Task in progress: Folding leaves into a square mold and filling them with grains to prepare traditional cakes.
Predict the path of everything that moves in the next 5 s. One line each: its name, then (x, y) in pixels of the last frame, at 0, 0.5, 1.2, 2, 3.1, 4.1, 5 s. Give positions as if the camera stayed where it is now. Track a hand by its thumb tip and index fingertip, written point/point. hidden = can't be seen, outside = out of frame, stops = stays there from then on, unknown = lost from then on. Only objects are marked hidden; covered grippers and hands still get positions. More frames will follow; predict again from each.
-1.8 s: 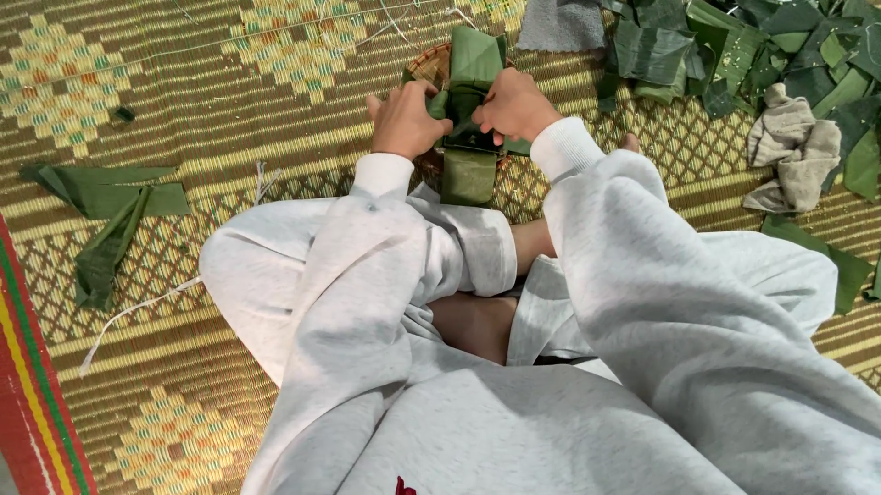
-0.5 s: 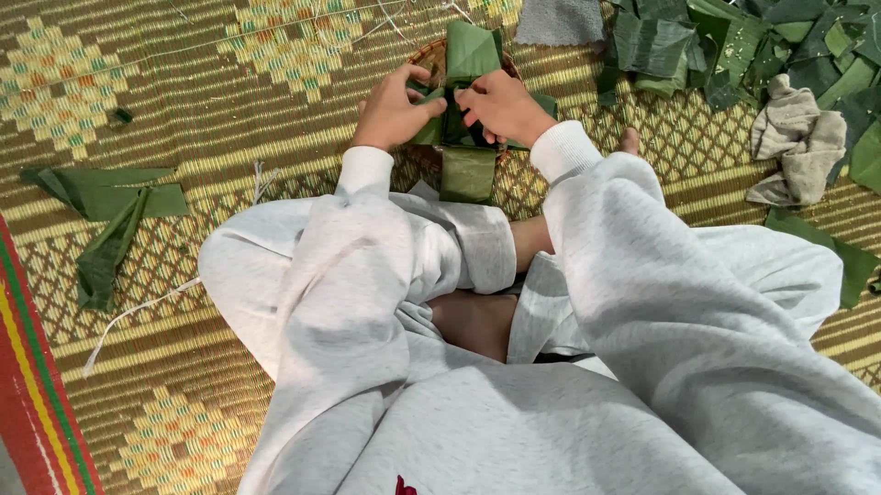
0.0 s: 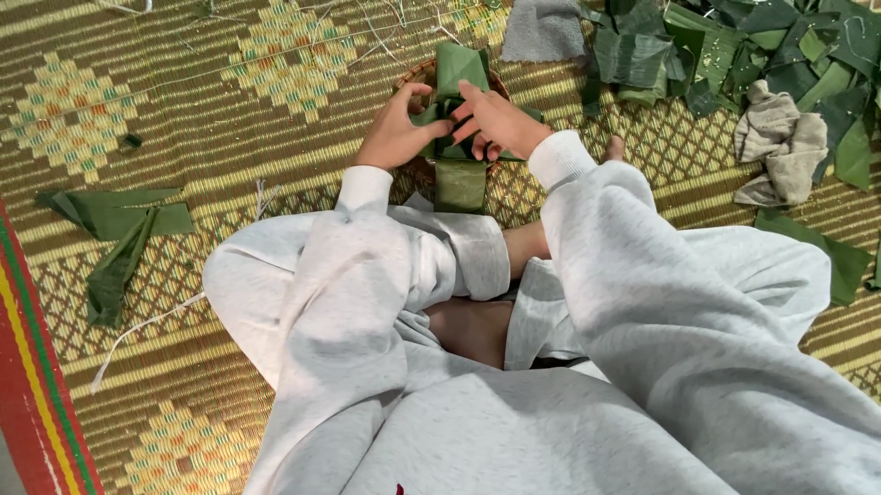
folded banana leaf square mold: (461, 127) (465, 129) (460, 130) (468, 136) (462, 153) stops
left hand: (446, 129)/(429, 91) (444, 130)/(412, 79) (435, 130)/(417, 75) (437, 135)/(432, 86) outside outside outside
right hand: (465, 84)/(457, 121) (490, 96)/(507, 110) (483, 133)/(510, 128) (642, 44)/(651, 49) outside outside outside

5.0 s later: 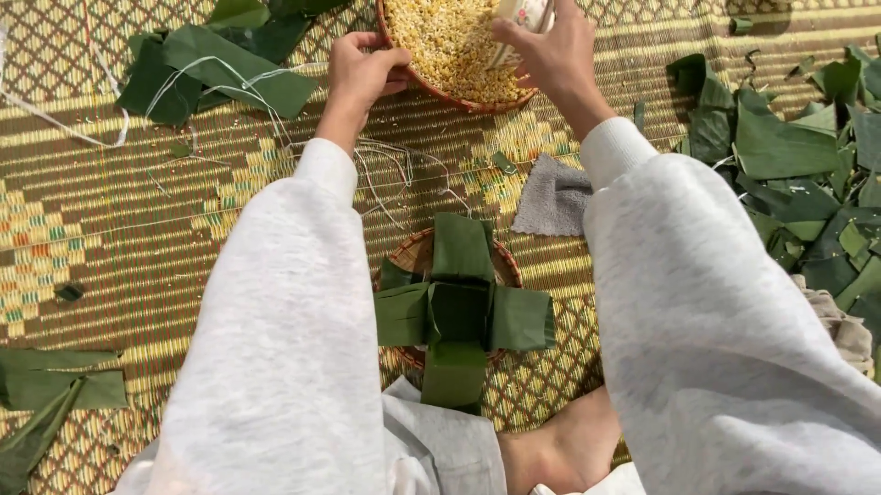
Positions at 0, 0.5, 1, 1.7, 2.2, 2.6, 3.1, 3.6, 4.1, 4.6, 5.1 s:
white floral paper bowl: (520, 25) (467, 17) (550, 9) (534, 263) (465, 349) (435, 400) (428, 421) (441, 408) (616, 189) (641, 153) (641, 153)
left hand: (406, 59)/(394, 45) (410, 56)/(388, 45) (408, 93)/(396, 72) (437, 328)/(440, 312) (414, 322)/(425, 286) (415, 315)/(424, 280) (411, 315)/(420, 282) (412, 311)/(423, 278) (409, 317)/(423, 288) (415, 306)/(425, 277) (410, 312)/(424, 279)
right hand: (493, 29)/outside outside (566, 34)/(553, 29) (576, 265)/(557, 218) (493, 337)/(514, 268) (462, 375)/(474, 293) (476, 395)/(459, 327) (496, 390)/(492, 313) (661, 187)/(651, 179) (679, 154)/(710, 151) (421, 401)/(432, 346)

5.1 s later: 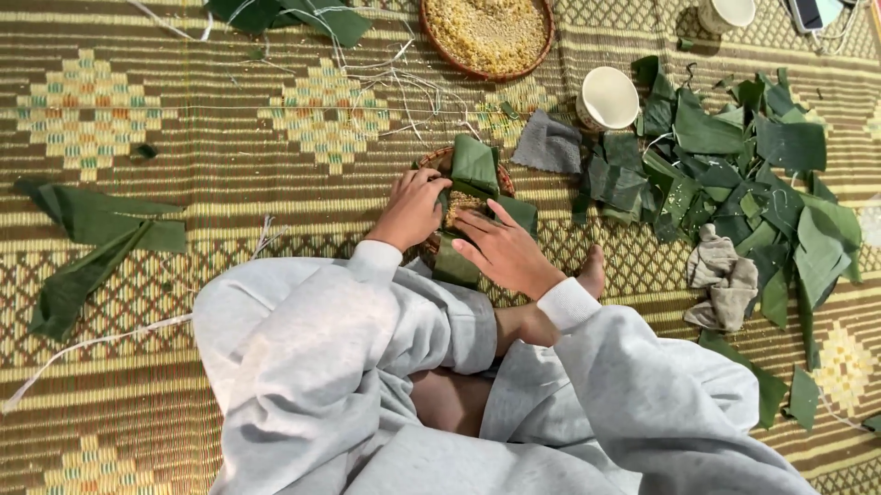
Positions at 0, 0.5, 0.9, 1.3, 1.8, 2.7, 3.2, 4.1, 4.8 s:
right hand: (454, 243)/(457, 221) (449, 243)/(459, 213) (445, 254)/(453, 223) (430, 241)/(449, 209) (449, 261)/(464, 231) (436, 242)/(456, 207) (443, 265)/(461, 228) (441, 234)/(454, 206) (441, 236)/(444, 202)

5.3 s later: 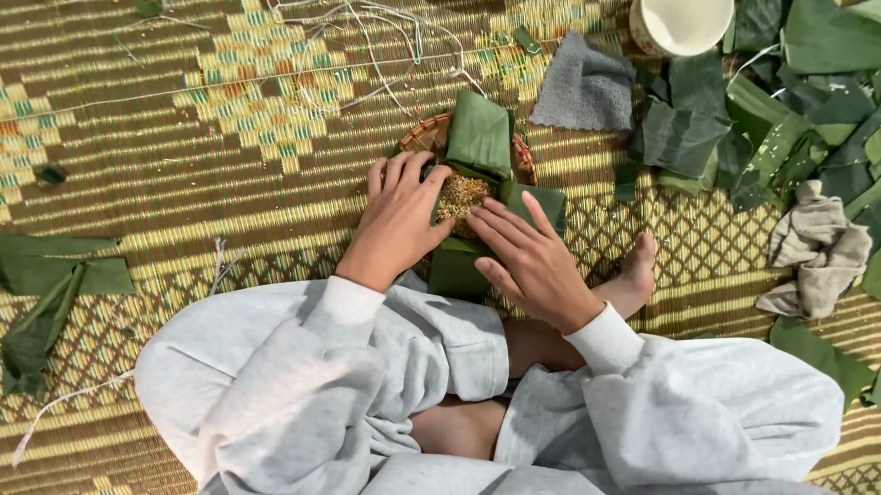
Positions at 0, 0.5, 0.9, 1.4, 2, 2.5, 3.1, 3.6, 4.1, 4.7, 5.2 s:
left hand: (447, 221)/(447, 172) (437, 200)/(452, 174) (433, 197)/(452, 176) (433, 198)/(453, 171) (442, 219)/(449, 172) (442, 230)/(448, 178) (436, 232)/(449, 183) (435, 218)/(453, 179) stops
right hand: (475, 263)/(465, 213) (456, 264)/(448, 222) (455, 258)/(451, 213) (456, 245)/(459, 195) (465, 279)/(467, 223) (445, 267)/(469, 212) (424, 322)/(450, 257) (407, 254)/(468, 208) (429, 245)/(480, 200) (427, 246)/(474, 202) (426, 246)/(451, 200)

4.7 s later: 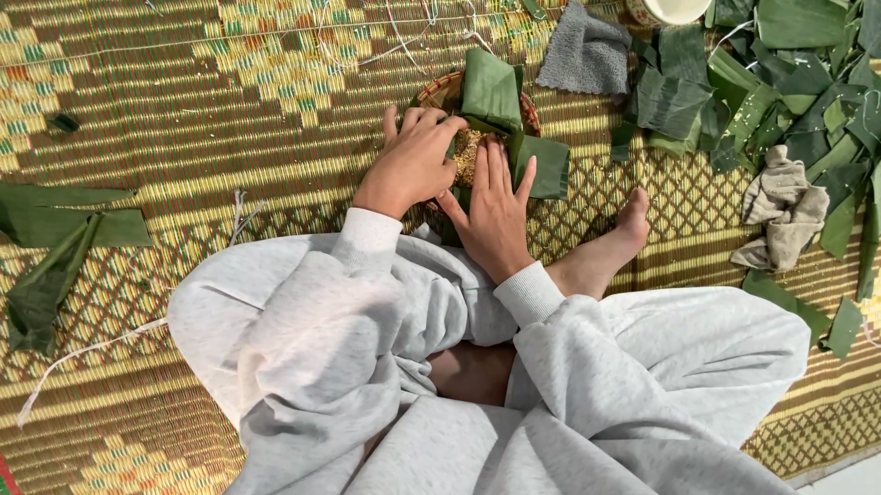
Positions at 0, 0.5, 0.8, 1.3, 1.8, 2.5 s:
right hand: (438, 191)/(480, 149) (437, 190)/(458, 146) (439, 192)/(467, 148) (447, 217)/(460, 163) (448, 214)/(461, 162) (456, 209)/(469, 162)

